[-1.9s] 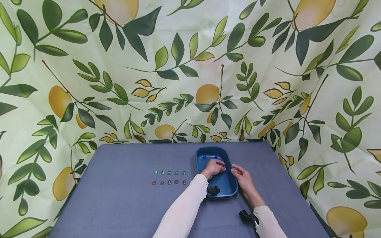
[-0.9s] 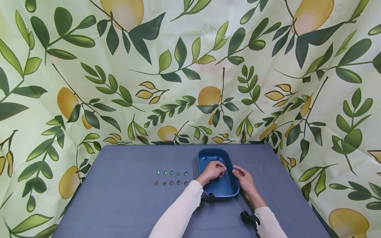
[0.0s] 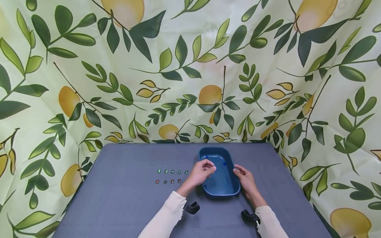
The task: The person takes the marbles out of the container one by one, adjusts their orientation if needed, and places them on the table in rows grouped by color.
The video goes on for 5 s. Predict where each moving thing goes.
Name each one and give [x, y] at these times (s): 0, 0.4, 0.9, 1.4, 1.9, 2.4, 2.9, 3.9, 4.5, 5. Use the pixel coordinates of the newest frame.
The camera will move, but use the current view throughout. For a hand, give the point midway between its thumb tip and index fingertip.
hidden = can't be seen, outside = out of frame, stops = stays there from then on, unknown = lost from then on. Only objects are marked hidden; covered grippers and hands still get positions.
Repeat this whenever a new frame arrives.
blue glass marble: [214, 167] [202, 166] [189, 169] [180, 177] [177, 188] [179, 190] stops
left hand: [217, 169] [205, 167] [191, 171] [183, 180] [179, 191] [181, 193] [180, 194] [189, 177] [212, 161] [226, 157]

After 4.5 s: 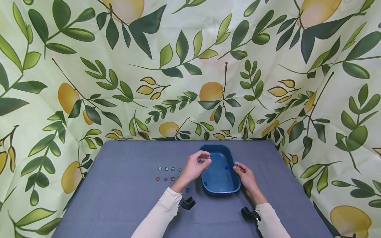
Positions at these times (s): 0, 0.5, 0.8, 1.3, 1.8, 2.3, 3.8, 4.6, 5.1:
left hand: [213, 159] [227, 155] [231, 156] [231, 160] [231, 165] [232, 168] [232, 171] [230, 167] [227, 164]

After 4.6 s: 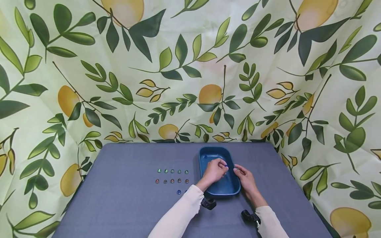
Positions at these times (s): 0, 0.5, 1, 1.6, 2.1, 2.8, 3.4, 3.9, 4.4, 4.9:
deep blue glass marble: [226, 166] [222, 162] [210, 165] [185, 173] [173, 180] [172, 187] [171, 189] [171, 190] [170, 190] hidden
left hand: [230, 169] [226, 166] [213, 168] [187, 176] [175, 184] [173, 190] [173, 193] [172, 194] [172, 193] [172, 189]

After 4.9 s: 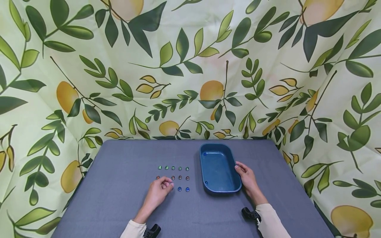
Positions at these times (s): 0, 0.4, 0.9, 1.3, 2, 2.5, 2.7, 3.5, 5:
blue glass marble: [207, 182] [207, 182] [220, 184] [228, 185] [229, 188] [229, 188] [229, 188] [231, 185] [213, 168]
blue glass marble: [207, 153] [210, 153] [222, 170] [233, 187] hidden hidden hidden hidden hidden
left hand: [173, 186] [177, 183] [189, 174] [210, 166] [226, 166] [231, 177] [231, 180] [235, 188] [215, 171]

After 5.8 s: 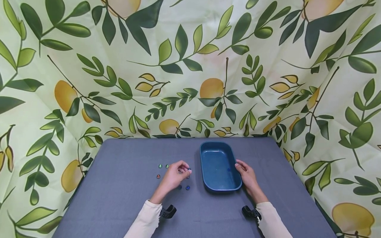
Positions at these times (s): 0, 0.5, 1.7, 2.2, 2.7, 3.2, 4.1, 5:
blue glass marble: [189, 169] [177, 174] [165, 184] stops
left hand: [191, 173] [178, 177] [166, 187] [167, 188] [167, 189] [164, 179] [206, 170] [232, 171]

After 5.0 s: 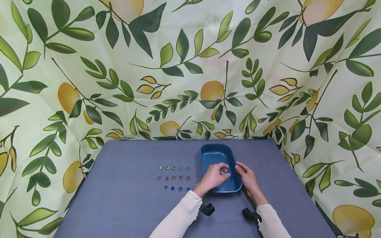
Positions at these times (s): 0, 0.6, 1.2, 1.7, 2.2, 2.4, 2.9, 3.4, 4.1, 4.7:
left hand: [232, 172] [236, 183] [238, 189] [238, 191] [238, 192] [238, 189] [236, 181] [235, 182] [237, 191] [233, 180]

